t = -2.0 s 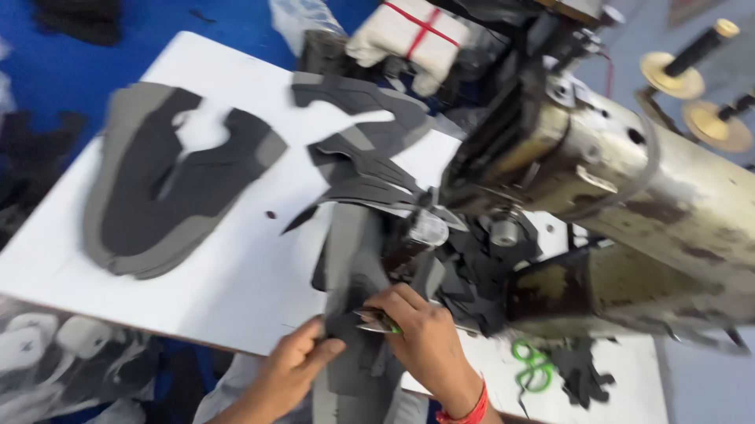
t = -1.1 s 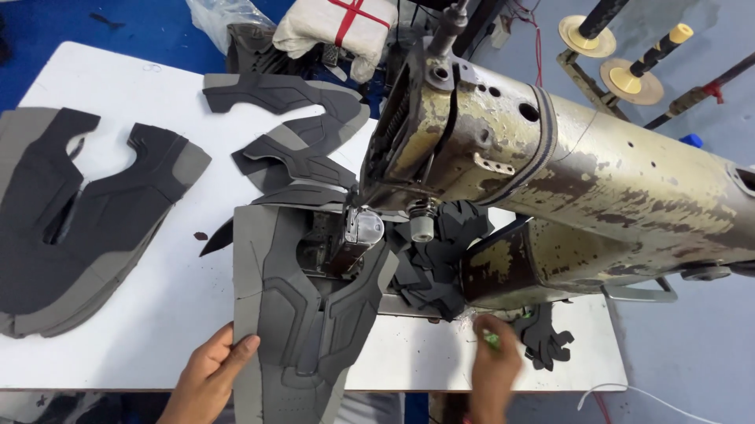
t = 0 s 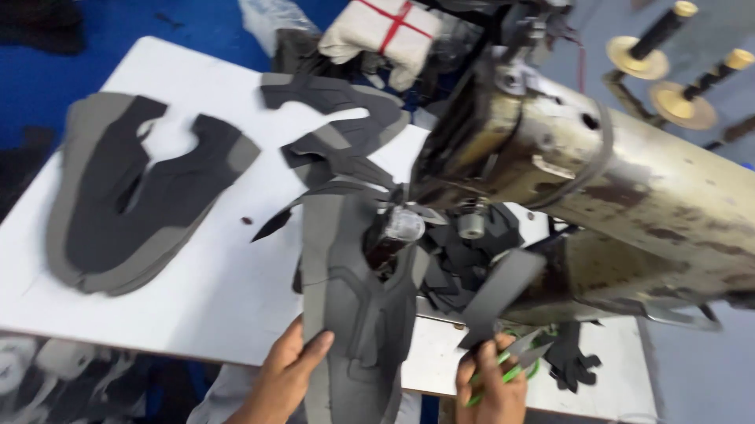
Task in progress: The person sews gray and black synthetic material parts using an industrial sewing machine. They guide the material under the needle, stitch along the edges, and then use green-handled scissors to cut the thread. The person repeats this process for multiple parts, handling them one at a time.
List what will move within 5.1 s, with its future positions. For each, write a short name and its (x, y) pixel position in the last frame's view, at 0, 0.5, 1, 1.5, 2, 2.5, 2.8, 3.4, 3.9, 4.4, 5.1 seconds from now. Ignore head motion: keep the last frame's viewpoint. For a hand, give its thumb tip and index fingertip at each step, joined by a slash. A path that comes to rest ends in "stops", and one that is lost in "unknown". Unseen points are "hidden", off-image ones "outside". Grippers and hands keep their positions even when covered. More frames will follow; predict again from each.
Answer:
green-handled thread snips: (517, 360) (384, 370) (380, 365) (416, 354) (406, 355) (407, 352) (409, 355) (440, 370) (471, 377) stops
gray and black shoe upper: (357, 316) (359, 310) (360, 311) (360, 321) (364, 320) (365, 319) (368, 319) (374, 325) (396, 325) stops
small gray and black overlay panel: (500, 297) (340, 327) (339, 323) (341, 326) (345, 316) (347, 312) (349, 313) (347, 310) stops
left hand: (328, 336)/(333, 313) (300, 323)/(321, 328) (332, 349)/(337, 333) (332, 349)/(339, 324) (340, 342)/(339, 334) (340, 340)/(346, 334) (342, 341)/(351, 341) (358, 351)/(359, 339) (354, 347)/(353, 339) stops
right hand: (494, 351)/(499, 339) (363, 365)/(368, 350) (355, 367)/(361, 347) (397, 343)/(389, 338) (373, 361)/(380, 344) (373, 356)/(382, 341) (372, 357)/(384, 340) (425, 370)/(422, 377) (431, 365)/(451, 338) (432, 367)/(451, 350) (431, 363)/(449, 340)

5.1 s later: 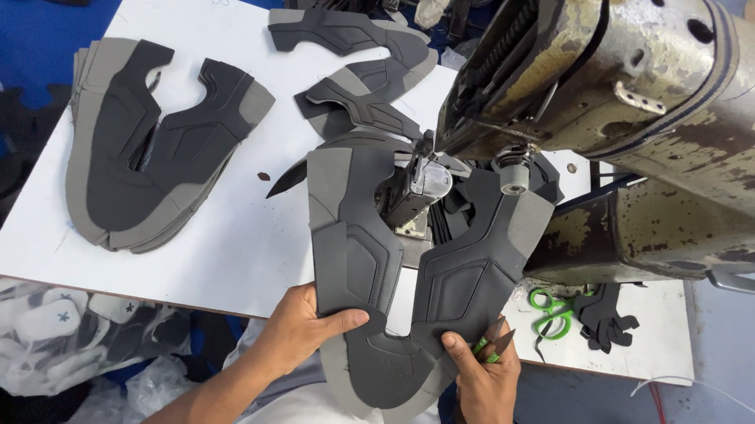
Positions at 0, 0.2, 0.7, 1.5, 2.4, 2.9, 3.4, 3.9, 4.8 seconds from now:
green-handled thread snips: (491, 345) (488, 343) (431, 329) (444, 362) (468, 376) (476, 358) (492, 345) (485, 316) (475, 258)
gray and black shoe upper: (407, 292) (402, 292) (385, 286) (387, 296) (414, 314) (422, 282) (429, 272) (424, 249) (412, 225)
small gray and black overlay panel: (352, 276) (351, 279) (361, 284) (373, 309) (400, 332) (411, 303) (423, 294) (415, 264) (405, 212)
left hand: (363, 317)/(357, 307) (365, 319)/(361, 309) (371, 327)/(370, 312) (367, 362)/(359, 354) (380, 295)/(370, 311) (400, 253)/(382, 268) (406, 243)/(391, 261) (404, 213)/(386, 233) (393, 203)/(377, 186)
right hand: (446, 332)/(467, 307) (447, 327)/(464, 301) (399, 328)/(401, 309) (401, 363)/(416, 363) (426, 367)/(450, 327) (437, 347)/(472, 307) (449, 336)/(480, 293) (440, 305)/(475, 267) (426, 257)/(470, 213)

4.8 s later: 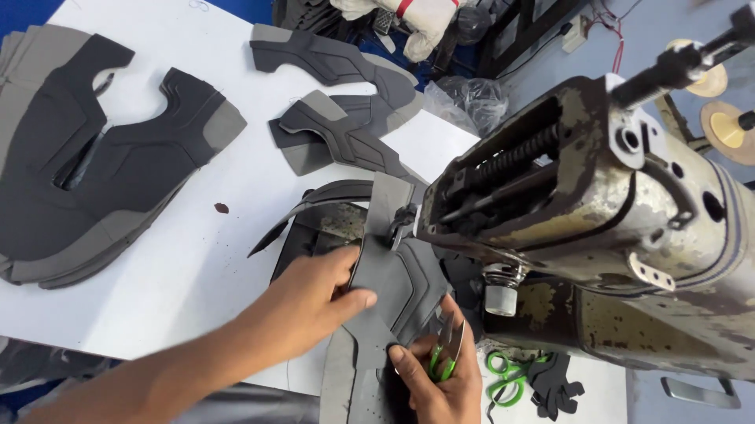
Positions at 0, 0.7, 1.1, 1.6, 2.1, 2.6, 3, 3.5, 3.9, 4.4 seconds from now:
green-handled thread snips: (446, 353) (458, 320) (454, 297) (422, 294) (417, 289) (433, 291) (437, 281) (435, 383) (386, 360) (414, 368)
gray and black shoe upper: (387, 312) (383, 306) (385, 295) (350, 284) (329, 293) (335, 281) (348, 272) (377, 263) (366, 253) (363, 259)
small gray and black overlay panel: (382, 297) (385, 279) (389, 257) (369, 246) (347, 235) (352, 234) (370, 219) (391, 198) (389, 195) (386, 190)
left hand: (372, 297)/(357, 269) (368, 279)/(337, 278) (380, 250)/(368, 239) (386, 237)/(403, 237) (360, 277)/(380, 225) (355, 273)/(386, 220) (364, 255)/(387, 197) (381, 235)/(400, 186) (382, 232)/(413, 187) (384, 213)/(399, 188)
right hand: (396, 346)/(447, 298) (408, 316)/(460, 262) (406, 295)/(434, 256) (372, 287)/(403, 255) (377, 283)/(402, 249) (396, 278)/(413, 249) (405, 263)/(411, 258) (419, 364)/(428, 338) (366, 347)/(378, 325) (386, 349)/(390, 340)

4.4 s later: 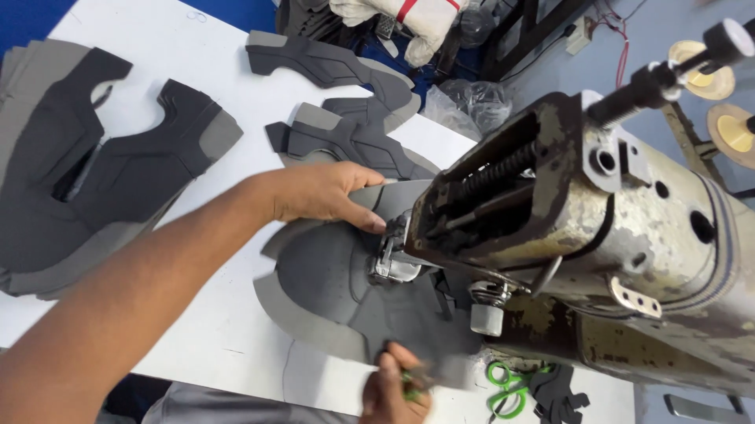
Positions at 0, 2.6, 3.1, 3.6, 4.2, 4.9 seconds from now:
green-handled thread snips: (415, 382) hidden (196, 355) (307, 413) (449, 368) (430, 359)
gray and black shoe upper: (360, 277) (307, 320) (277, 400) outside (313, 310) (315, 259)
stitched gray and black shoe upper: (348, 74) (11, 261) outside outside hidden hidden
left hand: (381, 231)/(397, 203) (81, 258)/(76, 193) (57, 361)/outside (30, 231)/outside (339, 299)/(354, 297) (349, 278)/(358, 276)

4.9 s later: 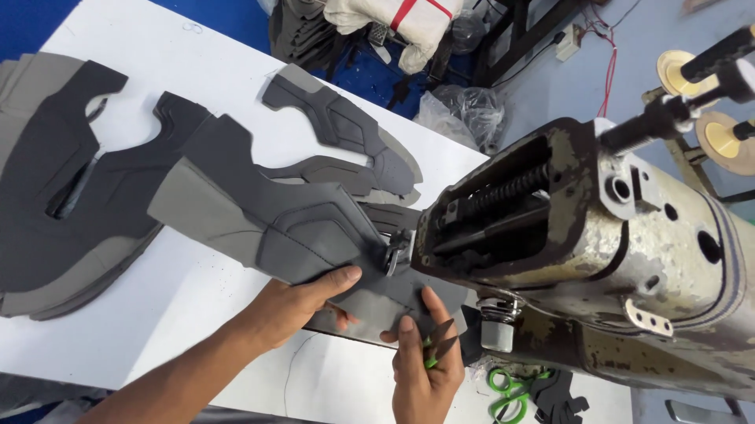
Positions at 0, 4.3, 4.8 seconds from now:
green-handled thread snips: (434, 347) hidden outside
gray and black shoe upper: (324, 247) (356, 245) (356, 245)
gray and black shoe upper: (80, 188) (338, 409) (343, 388)
left hand: (355, 268)/(363, 267) outside/(270, 411) (316, 417)/(314, 371)

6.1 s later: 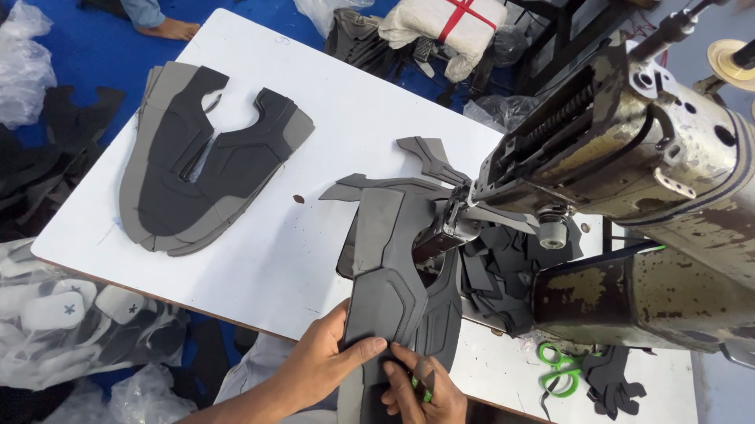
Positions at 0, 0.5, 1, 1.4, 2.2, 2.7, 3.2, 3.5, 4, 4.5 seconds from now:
green-handled thread snips: (421, 382) (449, 375) (441, 370) (446, 375) (510, 400) (510, 399) (510, 399) (511, 400) (509, 387) (469, 396)
gray and black shoe upper: (399, 318) (401, 322) (407, 315) (410, 315) (434, 328) (433, 325) (434, 324) (433, 323) (419, 321) (422, 328)
small gray and black overlay panel: (383, 320) (383, 321) (388, 318) (392, 316) (390, 308) (389, 304) (389, 304) (389, 304) (392, 312) (403, 336)
left hand: (381, 341)/(382, 315) (381, 335)/(384, 310) (392, 338)/(386, 317) (401, 361)/(395, 353) (404, 352)/(395, 343) (401, 350)/(395, 341) (401, 348)/(392, 343) (402, 350)/(392, 343) (403, 355)/(399, 344) (411, 386)/(409, 368)
right hand: (392, 369)/(396, 346) (423, 360)/(424, 340) (405, 361)/(419, 341) (416, 366)/(429, 340) (471, 379)/(491, 350) (471, 377)/(493, 349) (469, 375)/(492, 348) (469, 377)/(492, 349) (479, 366)/(487, 346) (427, 390)/(442, 370)

